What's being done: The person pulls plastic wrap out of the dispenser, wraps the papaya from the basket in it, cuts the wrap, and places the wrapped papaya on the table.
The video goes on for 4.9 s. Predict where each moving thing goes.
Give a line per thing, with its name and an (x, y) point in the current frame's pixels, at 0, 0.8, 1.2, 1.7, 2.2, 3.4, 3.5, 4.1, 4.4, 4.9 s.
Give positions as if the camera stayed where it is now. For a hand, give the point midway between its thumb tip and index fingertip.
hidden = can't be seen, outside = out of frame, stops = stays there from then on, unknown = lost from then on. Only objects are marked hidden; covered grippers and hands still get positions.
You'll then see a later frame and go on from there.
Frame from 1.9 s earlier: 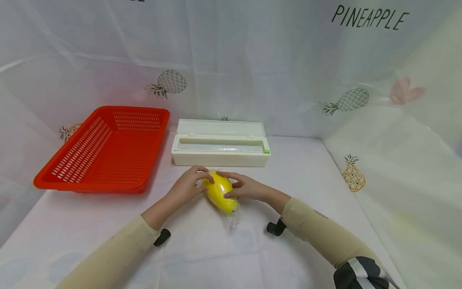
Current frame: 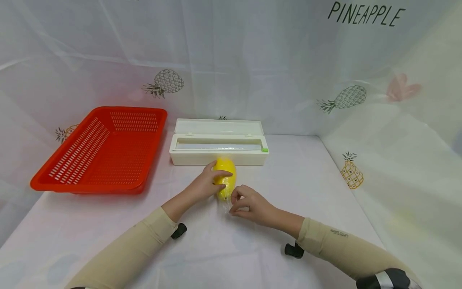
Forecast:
yellow papaya in plastic wrap: (224, 179) (225, 181) (227, 183) (227, 182) (227, 183) (227, 186) (227, 187) (228, 187) stops
left hand: (228, 182) (231, 185) (231, 188) (228, 180) (229, 185) (228, 193) (228, 194) (227, 196) (228, 194) (236, 193)
right hand: (232, 218) (227, 223) (229, 223) (227, 215) (229, 201) (233, 193) (233, 194) (238, 195) (239, 197) (242, 192)

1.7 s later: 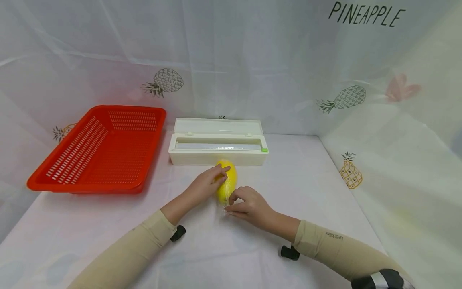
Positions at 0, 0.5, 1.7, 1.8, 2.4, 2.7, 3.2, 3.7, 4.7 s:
yellow papaya in plastic wrap: (227, 181) (227, 183) (227, 186) (227, 187) (228, 187) (229, 187) (231, 188) (229, 187) (220, 191)
left hand: (228, 180) (228, 185) (228, 193) (228, 194) (227, 196) (228, 194) (236, 193) (232, 191) (216, 186)
right hand: (227, 215) (229, 201) (233, 193) (233, 194) (237, 195) (239, 196) (242, 192) (237, 195) (229, 190)

